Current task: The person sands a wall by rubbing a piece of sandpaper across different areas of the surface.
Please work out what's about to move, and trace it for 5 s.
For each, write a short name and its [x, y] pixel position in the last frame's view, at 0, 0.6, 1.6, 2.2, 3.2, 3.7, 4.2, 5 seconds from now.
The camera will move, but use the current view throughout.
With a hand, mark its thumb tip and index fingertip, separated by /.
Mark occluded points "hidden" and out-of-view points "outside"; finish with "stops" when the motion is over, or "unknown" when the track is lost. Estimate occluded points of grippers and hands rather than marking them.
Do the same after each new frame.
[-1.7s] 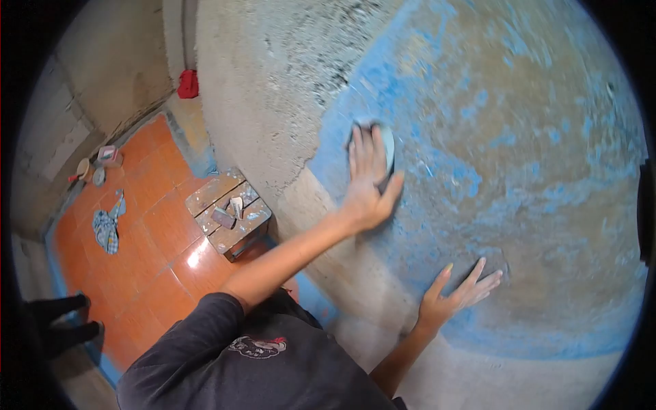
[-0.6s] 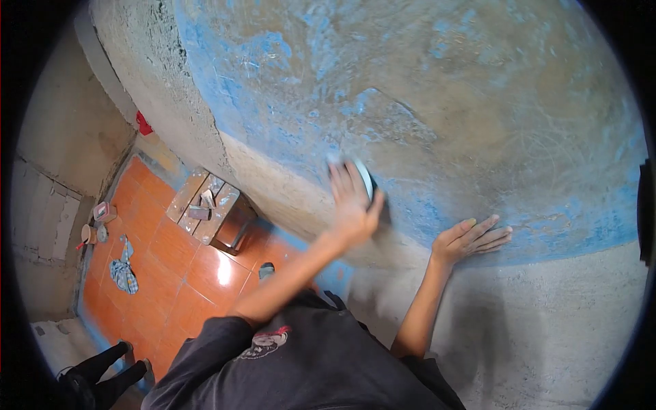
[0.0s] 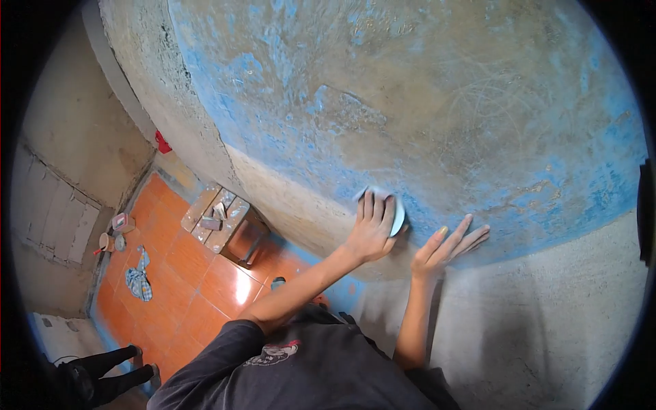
folded light blue-gray sandpaper: [384, 211] [381, 163] [321, 129] [355, 117] [426, 219] [448, 236] [423, 231] [338, 155]
left hand: [399, 232]/[386, 198] [375, 203]/[399, 154] [214, 107]/[288, 104] [256, 119]/[273, 97] [367, 153]/[368, 108] [393, 202]/[396, 159] [370, 221]/[374, 185] [270, 156]/[261, 124]
right hand: [444, 231]/[470, 214] [369, 196]/[395, 165] [294, 134]/[318, 118] [315, 110]/[350, 93] [393, 201]/[437, 203] [414, 222]/[459, 227] [389, 218]/[432, 219] [305, 159]/[327, 133]

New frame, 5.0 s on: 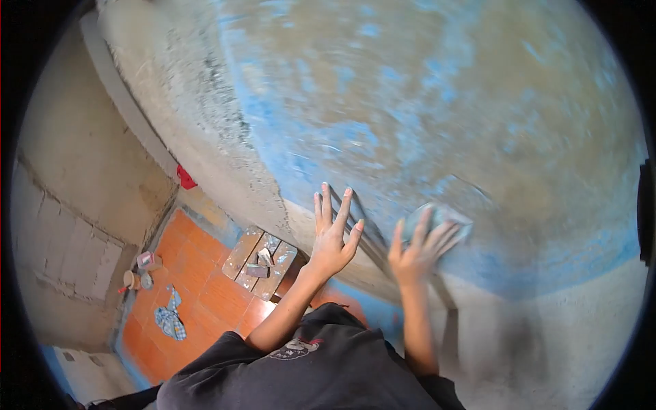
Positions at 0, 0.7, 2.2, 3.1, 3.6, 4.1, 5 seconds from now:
folded light blue-gray sandpaper: [437, 228] [306, 47] [390, 203] [453, 266] [484, 283] [499, 287] [456, 248]
left hand: [360, 226]/[349, 192] [284, 202]/[280, 169] [299, 217]/[299, 183] [382, 250]/[377, 206] [450, 279]/[454, 240] [470, 288]/[477, 253] [394, 246]/[376, 208]
right hand: [399, 229]/[426, 207] [291, 99]/[276, 44] [353, 192]/[397, 188] [433, 250]/[460, 263] [464, 269]/[492, 275] [478, 279]/[508, 279] [420, 247]/[454, 230]

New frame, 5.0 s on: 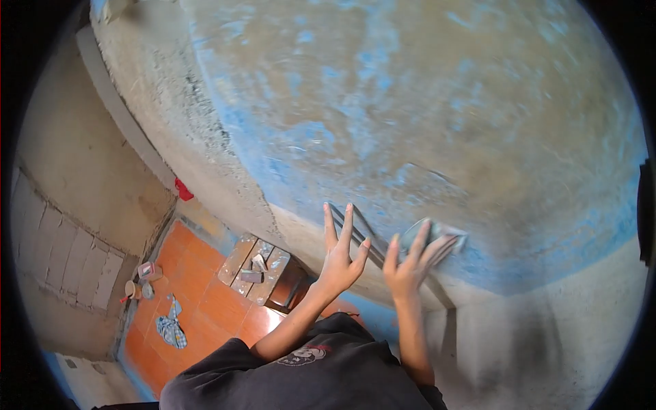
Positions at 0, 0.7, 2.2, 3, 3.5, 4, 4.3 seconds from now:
folded light blue-gray sandpaper: [432, 241] [285, 162] [333, 188] [430, 257] [518, 275] [426, 173] [374, 179]
left hand: [368, 241]/[348, 205] [265, 201]/[255, 170] [256, 204]/[257, 175] [318, 226]/[309, 187] [415, 270]/[416, 230] [451, 223]/[454, 189] [408, 210]/[356, 163]
right hand: [396, 241]/[428, 221] [273, 183]/[273, 148] [307, 186]/[340, 174] [413, 247]/[443, 255] [498, 270]/[520, 272] [416, 220]/[414, 190] [377, 248]/[371, 226]

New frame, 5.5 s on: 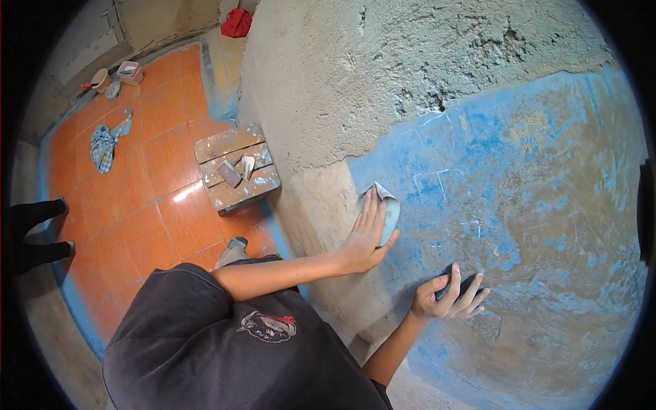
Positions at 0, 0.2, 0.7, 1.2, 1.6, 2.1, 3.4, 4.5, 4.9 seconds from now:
folded light blue-gray sandpaper: [383, 212] [388, 228] [399, 265] [410, 312] [411, 324] [413, 318] [435, 292] [468, 306] [467, 318]
right hand: [450, 277]/[457, 266] [450, 278]/[456, 267] [442, 304]/[444, 293] [467, 373]/[472, 365] [462, 372]/[465, 365] [461, 371]/[465, 364] [464, 353]/[467, 343] [429, 322]/[453, 314] [445, 304]/[476, 322]

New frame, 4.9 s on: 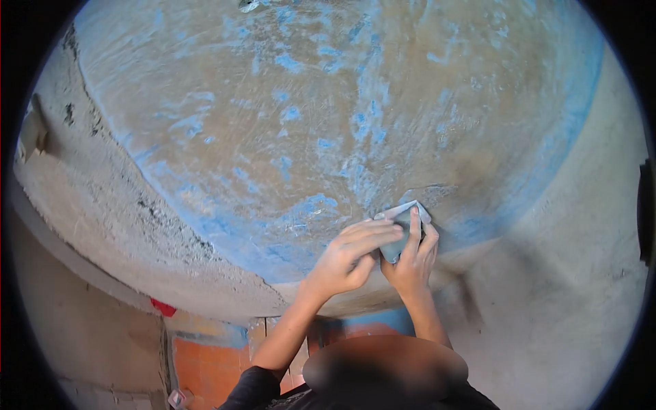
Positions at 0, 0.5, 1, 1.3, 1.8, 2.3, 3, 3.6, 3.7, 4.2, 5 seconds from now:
folded light blue-gray sandpaper: [401, 228] [379, 180] [365, 206] [363, 207] [430, 209] [432, 231] [501, 217] [540, 184] [514, 210] [471, 223] [372, 192]
left hand: [364, 259]/[396, 238] [301, 244]/[292, 215] [304, 248]/[298, 220] unknown
right hand: [388, 242]/[415, 210] [349, 193]/[364, 156] [337, 211]/[361, 181] [335, 214]/[359, 182] [385, 214]/[432, 197] [396, 234]/[435, 219] [484, 223]/[505, 204] [522, 193]/[542, 170] [496, 220]/[517, 195] [442, 245]/[467, 210] [362, 214]/[350, 180]

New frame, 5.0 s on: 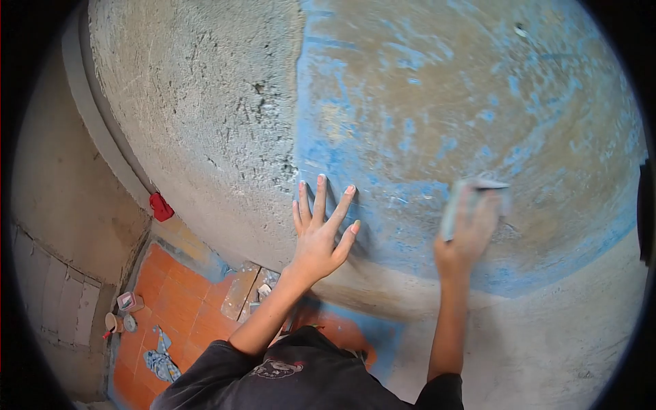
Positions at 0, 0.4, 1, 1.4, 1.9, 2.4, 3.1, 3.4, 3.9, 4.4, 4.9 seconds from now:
folded light blue-gray sandpaper: [473, 206] [477, 188] [445, 269] [437, 267] [455, 269] [545, 276] [579, 264] [572, 269] [584, 267] [502, 275] [446, 260]
left hand: [355, 228]/[351, 192] [343, 233]/[341, 194] [364, 249]/[352, 202] [386, 258]/[382, 212] [434, 269]/[437, 230] [499, 278]/[503, 247] [503, 277]/[508, 253] [505, 281]/[510, 256] [496, 283]/[500, 258] [426, 260]/[434, 229] [366, 258]/[371, 224]
right hand: [450, 219]/[465, 187] [407, 201]/[436, 164] [411, 259]/[438, 250] [417, 265]/[436, 255] [447, 270]/[466, 260] [532, 269]/[549, 260] [565, 264]/[580, 252] [561, 266]/[577, 258] [576, 261]/[588, 255] [488, 267]/[507, 268] [420, 252]/[447, 241]

